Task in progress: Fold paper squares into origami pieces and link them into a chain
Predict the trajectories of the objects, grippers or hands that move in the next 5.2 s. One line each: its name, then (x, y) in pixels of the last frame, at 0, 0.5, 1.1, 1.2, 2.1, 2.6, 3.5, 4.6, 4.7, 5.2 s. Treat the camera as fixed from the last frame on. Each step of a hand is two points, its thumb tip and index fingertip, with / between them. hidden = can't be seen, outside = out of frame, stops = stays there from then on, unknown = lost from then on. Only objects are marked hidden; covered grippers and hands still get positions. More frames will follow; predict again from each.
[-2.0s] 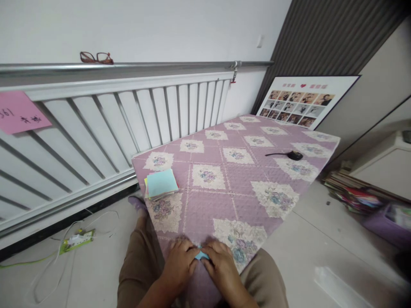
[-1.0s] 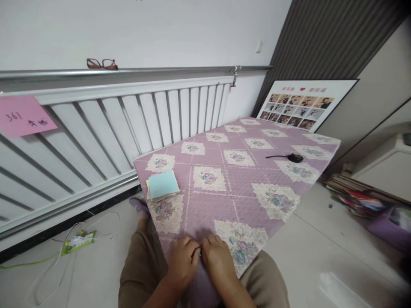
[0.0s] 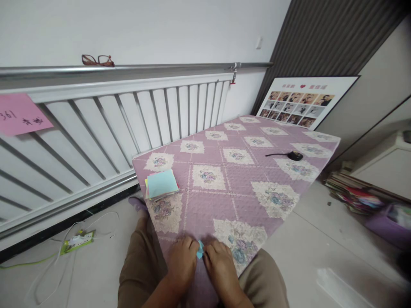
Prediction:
left hand: (193, 250)/(198, 250) (192, 260)/(200, 250) (195, 263)/(201, 255) (194, 262)/(201, 254) (194, 247)/(196, 251) (196, 244)/(194, 248) (192, 245)/(195, 245) (196, 248)/(199, 248) stops
right hand: (207, 252)/(204, 255) (207, 252)/(204, 254) (205, 244)/(204, 246) (205, 251)/(201, 250) (204, 249)/(206, 253) (205, 244)/(206, 249) (204, 250)/(199, 248) (201, 255)/(199, 247) (204, 254)/(200, 248) (205, 249)/(203, 253)

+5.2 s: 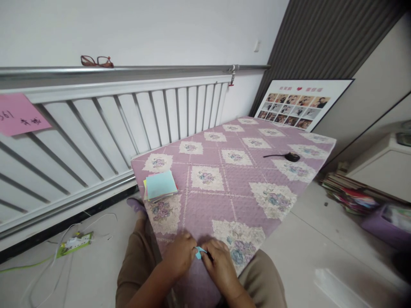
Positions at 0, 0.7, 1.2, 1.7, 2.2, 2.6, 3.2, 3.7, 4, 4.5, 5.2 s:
small blue origami piece: (199, 252) (199, 253) (199, 249) (199, 253) (198, 253) (199, 252) (199, 250) (200, 249) (201, 245) stops
left hand: (195, 249)/(196, 253) (192, 252)/(195, 250) (194, 261)/(199, 251) (190, 258)/(198, 248) (190, 254)/(196, 249) (192, 249)/(197, 249) (194, 249)/(198, 249) (192, 244)/(197, 249) (189, 245)/(193, 246) (191, 244)/(194, 245) (194, 246)/(198, 241)
right hand: (204, 250)/(202, 254) (205, 252)/(203, 255) (208, 261)/(199, 251) (208, 260)/(199, 250) (205, 256)/(202, 253) (204, 251)/(202, 250) (206, 251)/(203, 252) (205, 247)/(205, 255) (208, 244)/(207, 249) (213, 243)/(212, 248) (207, 247)/(205, 239)

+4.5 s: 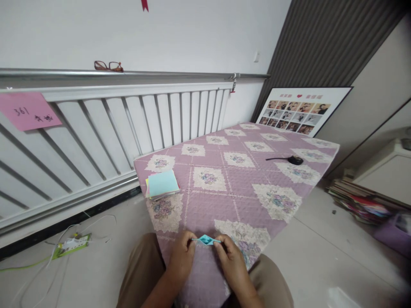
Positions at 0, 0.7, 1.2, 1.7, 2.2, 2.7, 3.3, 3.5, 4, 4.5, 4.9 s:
small blue origami piece: (206, 240) (204, 240) (205, 240) (207, 239) (210, 193) (211, 178) stops
left hand: (192, 242)/(196, 243) (195, 245)/(200, 239) (195, 244)/(200, 244) (195, 244)/(200, 243) (204, 197)/(205, 197) (206, 181)/(207, 180) (205, 179)/(206, 175) (205, 182)/(207, 176) (199, 215)/(205, 213) (165, 192)/(167, 187) (165, 192)/(166, 191)
right hand: (215, 241)/(215, 246) (210, 245)/(207, 237) (218, 238)/(215, 234) (231, 213)/(231, 205) stops

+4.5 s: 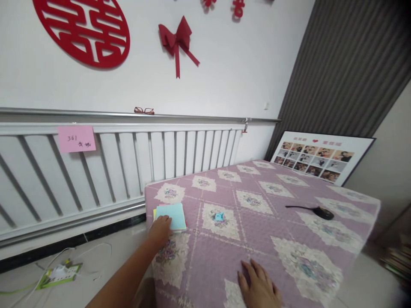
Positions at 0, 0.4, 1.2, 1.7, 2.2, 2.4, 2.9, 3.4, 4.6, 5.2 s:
light blue paper square: (172, 216) (172, 216) (194, 242) (211, 294) (207, 300) (207, 295) (208, 290) (208, 287) stops
left hand: (169, 229)/(172, 223) (169, 229)/(170, 227) (185, 253)/(188, 257) outside outside/(195, 298) outside (192, 306)/outside (188, 302)/(192, 275) (186, 291)/(186, 258) (192, 292)/(200, 288)
right hand: (242, 273)/(243, 263) (242, 273)/(244, 263) (243, 274)/(243, 264) (243, 275)/(243, 265) (245, 278)/(242, 270) (245, 279)/(242, 270) outside/(226, 298) (229, 306)/(225, 304) (226, 290)/(228, 299) (227, 291)/(228, 295)

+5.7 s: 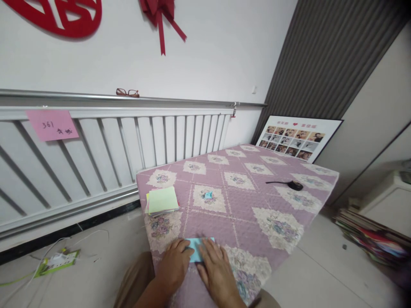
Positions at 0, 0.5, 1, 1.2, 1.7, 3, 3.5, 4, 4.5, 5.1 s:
light blue paper square: (197, 249) (199, 249) (199, 248) (201, 246) (200, 245) (197, 249) (198, 249) (201, 248) (198, 246) (208, 247)
left hand: (189, 256)/(196, 253) (186, 257)/(191, 248) (186, 257)/(191, 248) (187, 258)/(190, 246) (181, 258)/(190, 252) (179, 247)/(179, 250) (187, 258)/(193, 253) (189, 255)/(191, 254) (182, 248)/(190, 249) (185, 257)/(188, 234)
right hand: (204, 263)/(198, 246) (207, 265)/(201, 258) (206, 263)/(202, 253) (196, 263)/(189, 252) (198, 259)/(192, 255) (199, 255)/(200, 257) (201, 254)/(199, 256) (197, 261)/(196, 258) (200, 257)/(195, 255) (219, 247)/(219, 242)

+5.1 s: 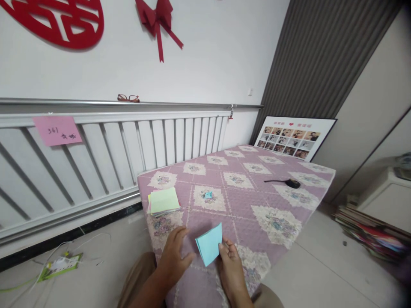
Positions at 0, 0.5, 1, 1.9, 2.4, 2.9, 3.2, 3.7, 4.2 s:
light blue paper square: (209, 244) (199, 247) (198, 248) (195, 246) (196, 247) (196, 247) (196, 247) (194, 248) (197, 245)
left hand: (187, 253)/(190, 231) (191, 254)/(198, 252) (186, 258)/(193, 261) (183, 249)/(182, 253) (183, 246)/(180, 249) (183, 246)/(180, 249) (183, 247)/(180, 249) (178, 246)/(178, 248) (191, 261)/(197, 257)
right hand: (219, 243)/(219, 238) (205, 249)/(203, 247) (203, 254)/(198, 252) (199, 255)/(198, 259) (200, 253)/(200, 257) (200, 253)/(201, 258) (200, 254)/(200, 255) stops

